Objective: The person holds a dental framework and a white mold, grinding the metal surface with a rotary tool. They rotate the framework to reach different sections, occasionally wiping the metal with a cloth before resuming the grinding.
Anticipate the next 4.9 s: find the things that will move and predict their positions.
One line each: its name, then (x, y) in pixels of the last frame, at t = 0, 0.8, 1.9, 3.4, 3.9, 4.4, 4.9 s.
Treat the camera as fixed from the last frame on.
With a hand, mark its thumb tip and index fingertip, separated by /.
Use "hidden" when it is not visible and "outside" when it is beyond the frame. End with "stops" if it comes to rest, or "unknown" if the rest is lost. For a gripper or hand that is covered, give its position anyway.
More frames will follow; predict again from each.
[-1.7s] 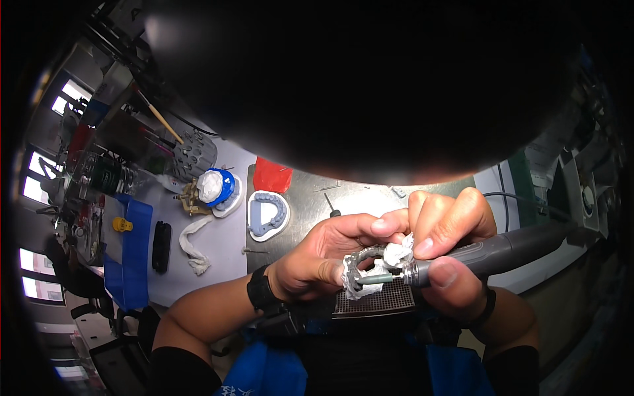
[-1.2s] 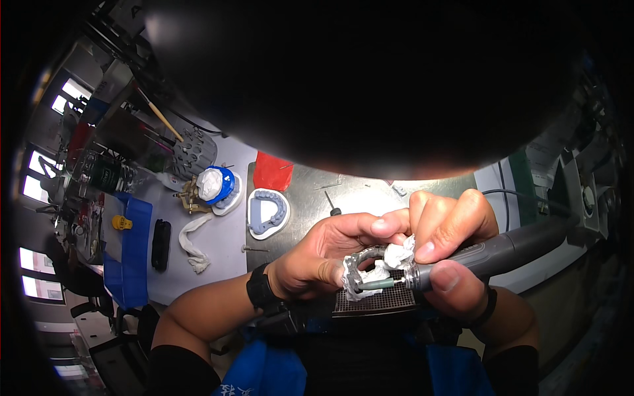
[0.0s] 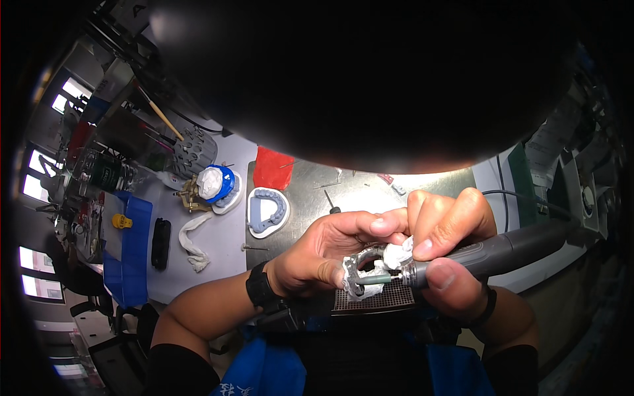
metal dental framework with white tissue: (371, 269) (370, 271) (371, 263) hidden (332, 227) stops
gray rotary grinding tool: (477, 258) (478, 263) (499, 263) (462, 304) (457, 304) (457, 300) (455, 299)
left hand: (341, 287)/(393, 227) (336, 291)/(394, 228) (355, 298)/(369, 219) unknown
right hand: (419, 280)/(439, 248) (418, 291)/(437, 255) (476, 260)/(466, 234) (387, 289)/(424, 255) (386, 281)/(423, 251) stops

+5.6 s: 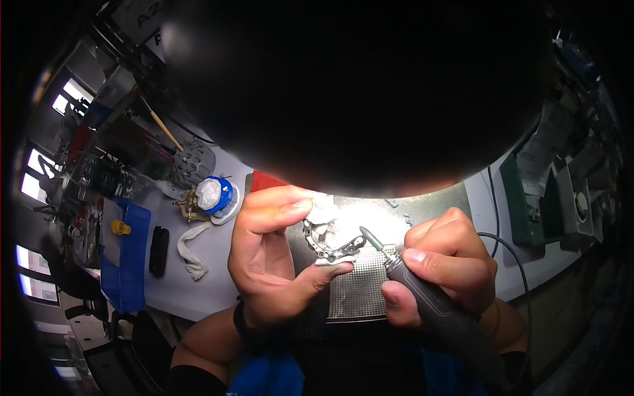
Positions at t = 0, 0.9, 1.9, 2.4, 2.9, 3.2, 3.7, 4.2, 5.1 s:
metal dental framework with white tissue: (330, 236) (335, 235) (335, 235) (340, 238) (341, 239) (343, 239) (343, 240) (343, 238) hidden
gray rotary grinding tool: (442, 305) (441, 309) (442, 312) (438, 317) stops
left hand: (346, 267)/(303, 210) (350, 267)/(311, 211) (349, 261)/(312, 213) (351, 261)/(319, 217) stops
right hand: (374, 287)/(407, 261) (374, 293)/(407, 267) (374, 293)/(403, 269) (372, 295)/(400, 272) (375, 301)/(402, 280) (376, 298)/(403, 279) (377, 303)/(401, 279) (378, 299)/(404, 277) (382, 298)/(404, 278)

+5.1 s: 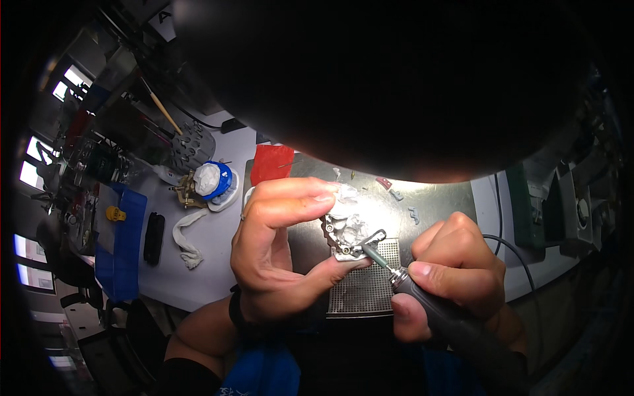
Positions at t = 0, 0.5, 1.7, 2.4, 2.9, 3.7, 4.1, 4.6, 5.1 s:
metal dental framework with white tissue: hidden hidden hidden (377, 255) (381, 263) (380, 268) stops
gray rotary grinding tool: (448, 319) (451, 312) (456, 310) (477, 260) (475, 258) (474, 261) stops
right hand: (388, 295)/(414, 275) (386, 295)/(414, 275) (394, 281)/(426, 262) (424, 279)/(438, 244) (421, 275)/(432, 244) (426, 275)/(435, 246) (422, 277)/(435, 245) (423, 279)/(435, 247) (428, 278)/(438, 249)

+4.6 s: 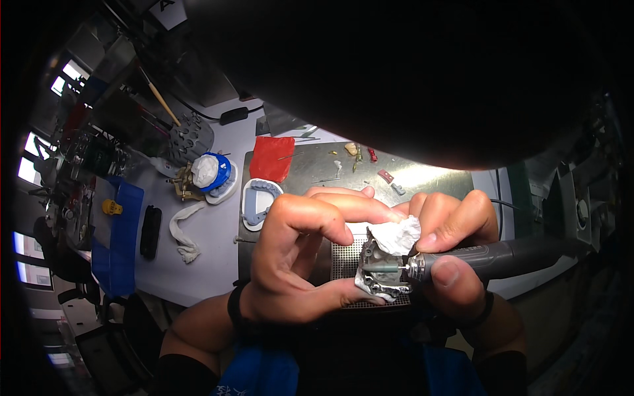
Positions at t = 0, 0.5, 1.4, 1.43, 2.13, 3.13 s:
metal dental framework with white tissue: (384, 264) (386, 266) (383, 264) (383, 264) (381, 265) (350, 200)
gray rotary grinding tool: (480, 260) (482, 261) (482, 256) (483, 254) (484, 259) (487, 174)
left hand: (367, 284)/(343, 235) (369, 286)/(346, 242) (368, 288)/(347, 244) (367, 287)/(346, 243) (368, 297)/(341, 244) (351, 220)/(352, 184)
right hand: (428, 275)/(440, 242) (433, 273)/(443, 243) (438, 269)/(446, 243) (439, 269)/(446, 243) (433, 277)/(442, 251) (459, 156)/(462, 178)

